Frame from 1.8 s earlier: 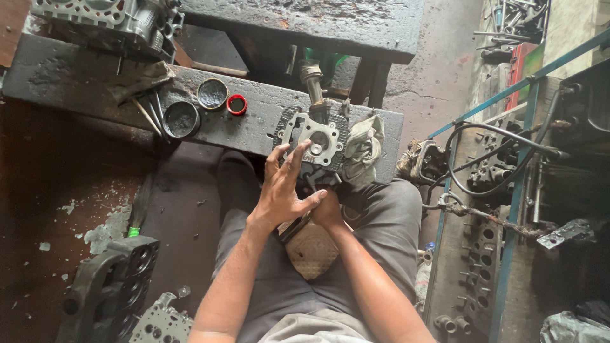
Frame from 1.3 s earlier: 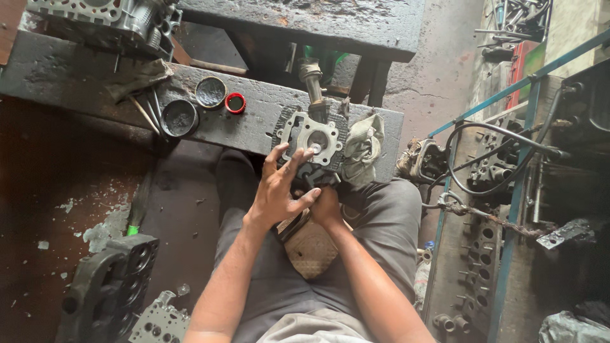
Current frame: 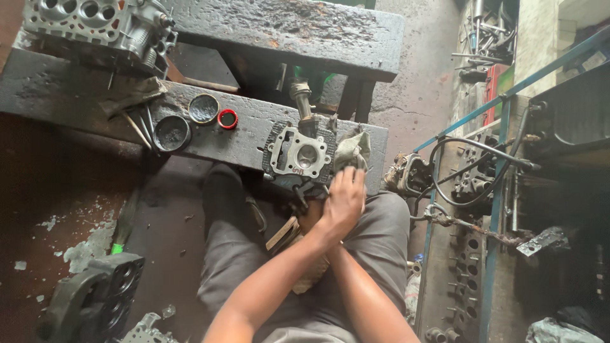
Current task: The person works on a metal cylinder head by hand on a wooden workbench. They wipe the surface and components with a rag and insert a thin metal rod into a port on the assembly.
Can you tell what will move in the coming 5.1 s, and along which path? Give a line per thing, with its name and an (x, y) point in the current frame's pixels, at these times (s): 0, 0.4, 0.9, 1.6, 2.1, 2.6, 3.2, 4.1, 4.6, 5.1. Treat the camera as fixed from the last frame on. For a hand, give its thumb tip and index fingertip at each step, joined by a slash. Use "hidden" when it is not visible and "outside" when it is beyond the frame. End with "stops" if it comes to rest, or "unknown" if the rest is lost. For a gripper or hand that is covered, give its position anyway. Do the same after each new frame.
left hand: (363, 186)/(361, 175) (297, 225)/(293, 215) (304, 207)/(303, 203) (302, 207)/(298, 203) (303, 204)/(296, 201) (304, 204)/(298, 202) (304, 205)/(297, 194) (306, 207)/(300, 197) (303, 207)/(300, 198) (301, 208)/(303, 200)
right hand: (300, 210)/(299, 206) (301, 210)/(298, 205) (301, 220)/(302, 215) (303, 222)/(303, 207) (304, 208)/(305, 208) stops

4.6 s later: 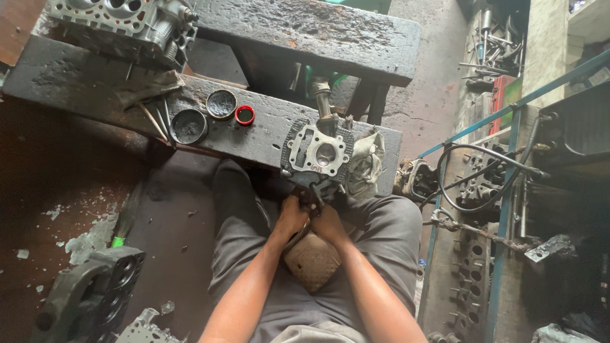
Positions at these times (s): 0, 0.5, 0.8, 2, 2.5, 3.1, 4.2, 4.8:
left hand: (312, 205)/(309, 196) (310, 206)/(312, 198) (310, 207)/(309, 197) (312, 191)/(317, 194) (305, 187)/(310, 192) (305, 207)/(312, 208) (311, 190)/(317, 191) (303, 195)/(310, 194)
right hand: (312, 206)/(312, 209) (310, 206)/(314, 208) (311, 206)/(313, 207) (316, 195)/(308, 194) (293, 212)/(286, 211) (315, 192)/(309, 192) (303, 203)/(298, 201) (306, 193)/(301, 192)

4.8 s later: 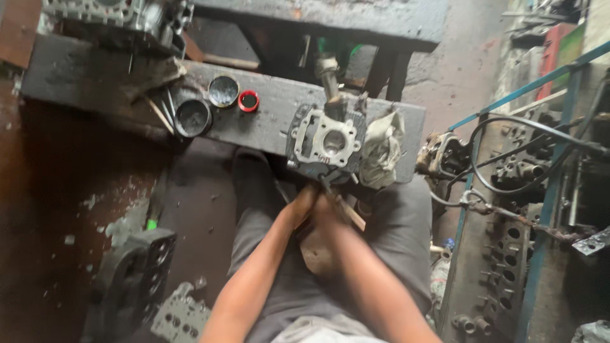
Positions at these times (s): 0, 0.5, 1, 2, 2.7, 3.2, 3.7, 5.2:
left hand: (317, 187)/(325, 184) (324, 199)/(334, 199) (320, 205)/(325, 190) (314, 184)/(324, 189) (317, 192)/(328, 195) (321, 200)/(335, 204) (325, 201)/(339, 206) (317, 205)/(320, 219)
right hand: (320, 184)/(315, 183) (338, 165)/(332, 164) (338, 162)/(333, 161) (314, 184)/(310, 182) (330, 174)/(326, 173) (338, 167)/(334, 167) (343, 164)/(339, 165) (306, 196)/(297, 197)

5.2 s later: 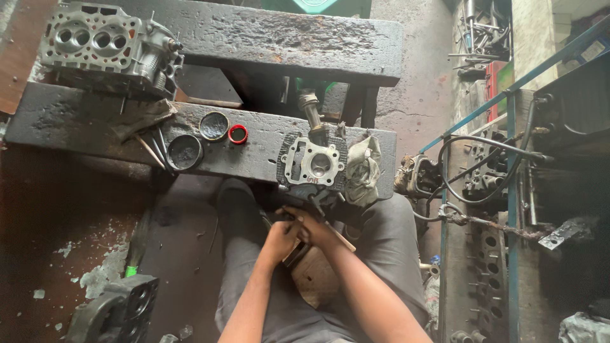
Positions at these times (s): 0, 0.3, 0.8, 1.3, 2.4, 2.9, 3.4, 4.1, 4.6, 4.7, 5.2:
thin metal rod: (213, 238) (213, 238) (213, 238) (213, 238) (213, 238) (213, 238) (213, 238) (187, 221) (277, 239) (313, 250) (326, 277)
left hand: (301, 219)/(305, 234) (286, 209)/(291, 215) (276, 207)/(278, 205) (271, 208)/(269, 202) (184, 256)/(187, 257) (209, 248)/(206, 250) (202, 247)/(203, 247) (193, 230)/(192, 225) (273, 286)/(279, 273) (305, 298)/(310, 282) (332, 233)/(313, 202)
right hand: (290, 212)/(281, 215) (301, 215)/(293, 216) (314, 214)/(307, 215) (339, 219)/(330, 216) (301, 242)/(301, 237) (301, 250)/(305, 247) (307, 255)/(311, 253) (318, 245)/(323, 242) (311, 261)/(306, 245) (313, 261)/(304, 241) (322, 234)/(320, 224)

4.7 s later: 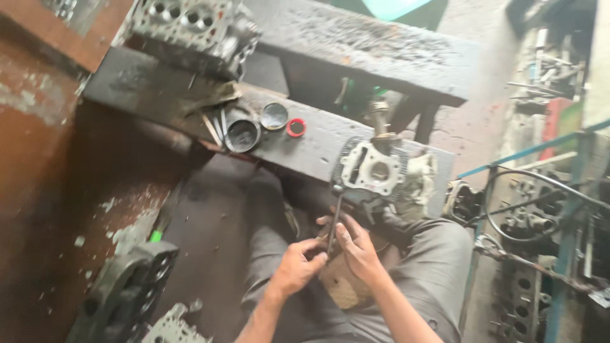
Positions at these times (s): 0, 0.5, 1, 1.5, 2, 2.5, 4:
thin metal rod: (335, 224) (339, 255) hidden hidden hidden hidden hidden
finned cylinder head with dark open cavity: (463, 200) (463, 200) (463, 200) (463, 200) (463, 200) (463, 200) (436, 187)
left hand: (324, 257)/(330, 246) (361, 201)/(351, 170) (379, 213)/(372, 174) (370, 205)/(368, 176) (370, 206)/(370, 180) (370, 204)/(369, 181) (367, 174)/(353, 154)
right hand: (338, 226)/(331, 210) (345, 211)/(344, 203) (353, 212)/(353, 212) (348, 220)/(345, 214) (358, 208)/(352, 206) (351, 213)/(358, 196) (423, 201)/(430, 200)

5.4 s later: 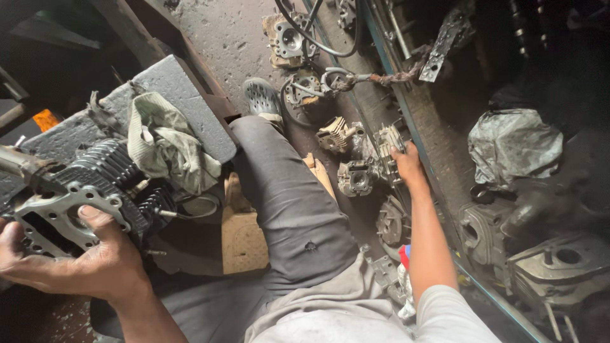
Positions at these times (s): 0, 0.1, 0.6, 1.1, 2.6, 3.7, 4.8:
finned cylinder head with dark open cavity: (386, 154) (386, 155) (395, 148) (420, 147) (420, 147) (420, 147) hidden
brownish finned cylinder head with pale cover: (290, 40) (290, 40) (290, 40) (290, 40) (290, 40) (283, 35) outside
left hand: (88, 222)/(30, 229) (88, 221)/(30, 229) (91, 216)/(41, 230) (113, 227)/(60, 240) (107, 212)/(53, 222) (126, 224)/(68, 228) (127, 206)/(50, 202)
right hand: (393, 149)/(397, 146) (394, 147)/(400, 143) (411, 130)/(414, 136) (392, 157)/(416, 143) (208, 156)/(196, 148) (271, 60)/(296, 43) outside

